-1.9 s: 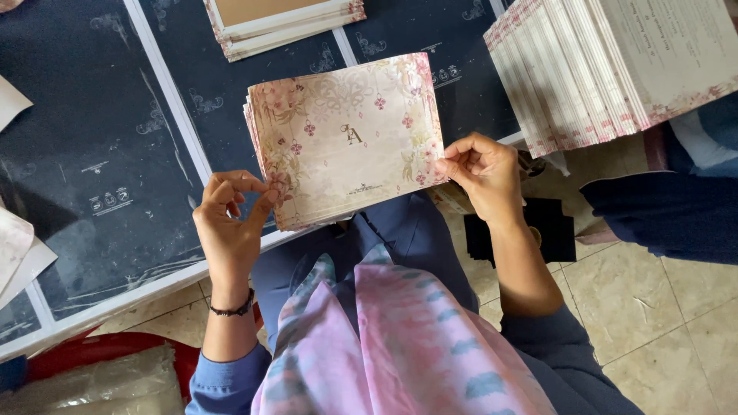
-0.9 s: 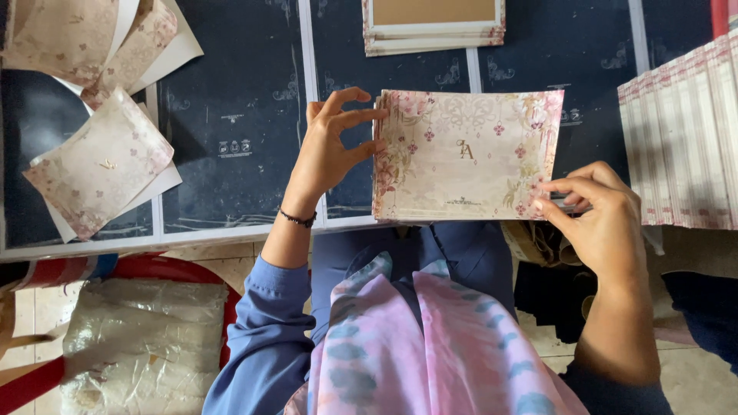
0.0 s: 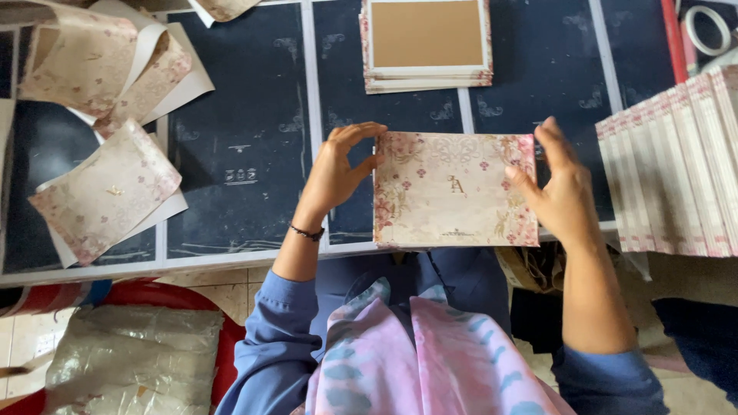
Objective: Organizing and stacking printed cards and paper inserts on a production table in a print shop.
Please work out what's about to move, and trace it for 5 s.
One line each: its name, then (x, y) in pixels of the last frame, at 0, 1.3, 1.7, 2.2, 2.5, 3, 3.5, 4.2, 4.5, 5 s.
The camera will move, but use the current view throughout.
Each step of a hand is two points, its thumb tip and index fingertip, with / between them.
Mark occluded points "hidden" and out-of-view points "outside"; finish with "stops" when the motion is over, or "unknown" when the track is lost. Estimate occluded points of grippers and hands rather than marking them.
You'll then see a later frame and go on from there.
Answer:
floral monogram sheet: (455, 189) (444, 216) hidden hidden hidden hidden hidden hidden hidden hidden
brown board with floral border: (427, 35) (479, 162) (457, 187) (462, 197) (462, 197) (462, 197) (462, 197) hidden hidden hidden
floral monogram sheet: (152, 78) (137, 91) (234, 97) (297, 156) (282, 146) (123, 169) (264, 209) (478, 193) (475, 193) (468, 191)
floral monogram sheet with white back: (194, 81) (201, 73) (276, 134) (324, 214) (291, 208) (265, 153) stops
left hand: (381, 158)/(385, 130) (183, 48)/(171, 48) (239, 147)/(253, 142) (307, 213)/(306, 210) (250, 178)/(259, 169) outside/(8, 111) (155, 170)/(180, 158) (383, 220)/(380, 208) (381, 222)/(386, 206) (390, 223)/(387, 206)
right hand: (508, 170)/(533, 127) (518, 193)/(518, 178) (466, 246)/(467, 223) (315, 270)/(306, 255) (304, 238)/(310, 221) (321, 229)/(313, 218) (375, 217)/(385, 208) (566, 227)/(576, 215) (555, 222)/(564, 215) (539, 223)/(545, 211)

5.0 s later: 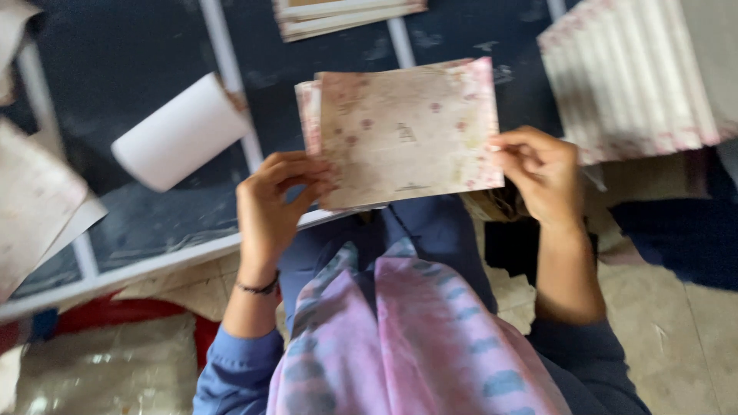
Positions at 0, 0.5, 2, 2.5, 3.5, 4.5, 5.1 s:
floral monogram sheet with white back: (179, 133) (179, 133) (179, 133) (179, 133) (179, 133) (161, 122) (306, 201)
brown board with floral border: (346, 3) (346, 3) (346, 3) (346, 3) (396, 73) (370, 162) (370, 162)
left hand: (332, 186)/(325, 168) (331, 185)/(322, 171) (318, 153)/(315, 114) (317, 155)/(316, 114) (308, 147)/(309, 123) (89, 134)/(79, 153) (237, 193)/(230, 198)
right hand: (490, 155)/(494, 140) (482, 159)/(489, 141) (475, 141)/(485, 123) (380, 24)/outside (516, 101)/(505, 74) (434, 175)/(428, 157) (384, 172)/(390, 167)

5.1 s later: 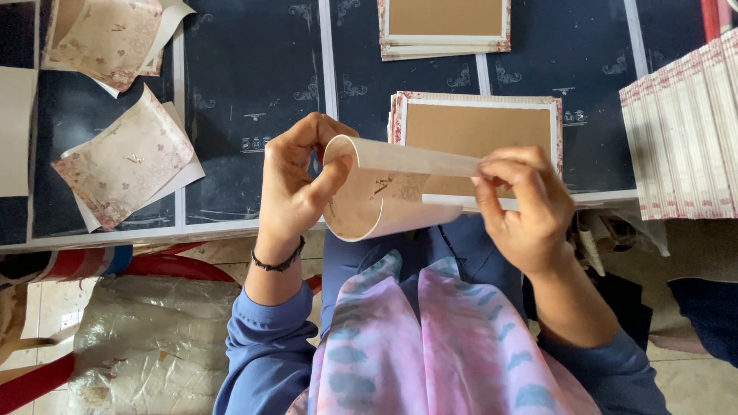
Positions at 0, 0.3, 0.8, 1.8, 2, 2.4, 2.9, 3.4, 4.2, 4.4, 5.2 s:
floral monogram sheet with white back: (392, 187) (423, 129) (449, 126) (491, 147) (491, 147) (483, 146) (479, 149) (477, 150) (475, 152) (476, 149) (470, 146)
left hand: (350, 161)/(343, 165) (363, 164)/(351, 174) (364, 156)/(339, 138) (396, 186)/(399, 176) (397, 186)/(399, 176) (404, 186)/(401, 177) (401, 188)/(398, 178) (400, 185)/(398, 163) (396, 148)/(401, 120) (394, 145)/(399, 122) (396, 148)/(398, 111)
right hand: (473, 170)/(480, 167) (491, 202)/(503, 190) (514, 181)/(518, 173) (554, 198)/(568, 178) (551, 198)/(567, 179) (553, 194)/(559, 175) (548, 193)/(554, 176) (547, 198)/(550, 178) (548, 193)/(552, 182) (518, 181)/(535, 145) (462, 62)/outside

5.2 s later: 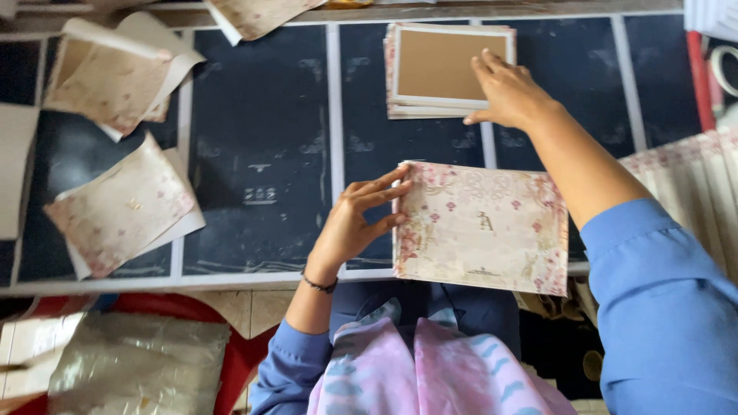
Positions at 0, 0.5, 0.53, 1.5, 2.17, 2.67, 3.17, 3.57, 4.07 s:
brown board with floral border: (450, 65) (452, 69) (453, 69) (478, 230) (487, 231) (487, 231) (487, 231) (487, 231) hidden
floral monogram sheet: (125, 204) (125, 204) (125, 204) (125, 204) (189, 181) (282, 171) (201, 110) (308, 220) (473, 218)
floral monogram sheet with white back: (184, 225) (184, 225) (184, 225) (184, 225) (253, 194) (298, 232) (285, 208) (282, 203) (282, 203)
left hand: (407, 219)/(411, 185) (408, 219)/(412, 184) (408, 219)/(412, 184) (329, 197)/(331, 180) (230, 177)/(230, 173) (274, 197)/(274, 193) (4, 149)/outside (202, 277)/(225, 286) (358, 253)/(375, 228)
right hand: (470, 124)/(474, 62) (483, 114)/(475, 79) (484, 114)/(474, 79) (509, 290)/(502, 277) (416, 329)/(407, 308) (326, 265)/(320, 246) (322, 253)/(320, 249) (417, 266)/(438, 228) (557, 267)/(572, 253)

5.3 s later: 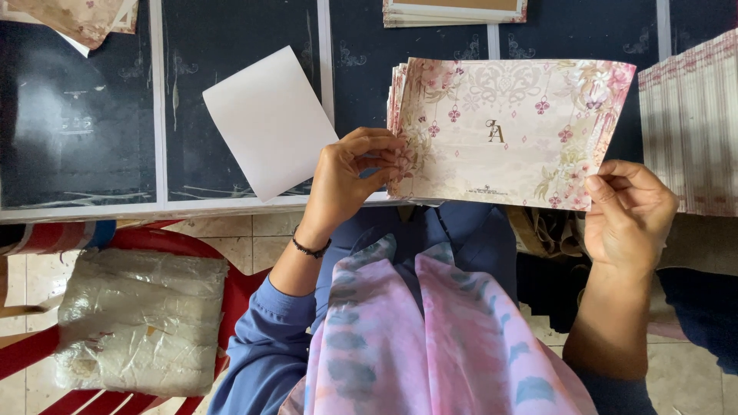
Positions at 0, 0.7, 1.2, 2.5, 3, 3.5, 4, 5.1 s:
floral monogram sheet: (507, 133) (510, 125) (509, 125) (487, 129) (484, 124) (480, 126) (480, 126) hidden
floral monogram sheet with white back: (271, 122) (271, 122) (271, 122) (271, 122) (271, 122) (271, 122) (271, 122) (279, 73)
brown board with floral border: (455, 5) (455, 5) (455, 5) (455, 5) (455, 5) (455, 5) outside (480, 137)
left hand: (392, 171)/(402, 144) (407, 170)/(406, 146) (399, 170)/(400, 144) (392, 141)/(395, 110) (393, 134)/(392, 110) (394, 136)/(399, 109) (363, 125)/(360, 104) (184, 127)/(190, 135)
right hand: (588, 179)/(601, 169) (572, 167)/(593, 159) (565, 170)/(584, 165) (522, 153)/(553, 87) (524, 125)/(544, 92) (482, 46)/outside outside (473, 210)/(473, 175)

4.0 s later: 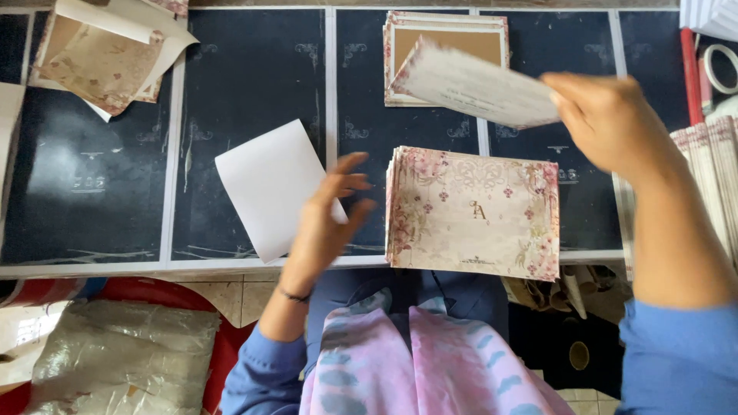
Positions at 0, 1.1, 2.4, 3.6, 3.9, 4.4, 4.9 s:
floral monogram sheet with white back: (274, 188) (296, 164) (500, 207) (474, 208) (471, 210) (472, 213) (475, 216)
brown board with floral border: (479, 86) (478, 232) hidden hidden hidden hidden hidden
left hand: (368, 204)/(367, 189) (208, 215)/(212, 222) (403, 241)/(396, 231) (403, 239)/(387, 237) (400, 237)/(386, 235) (405, 240)/(397, 210) (402, 201)/(404, 171)
right hand: (558, 99)/(542, 78) (472, 298)/(472, 264) (576, 263)/(593, 256) (551, 258)/(570, 244) (549, 261)/(566, 248) (544, 259)/(550, 249) (545, 267)/(549, 251)

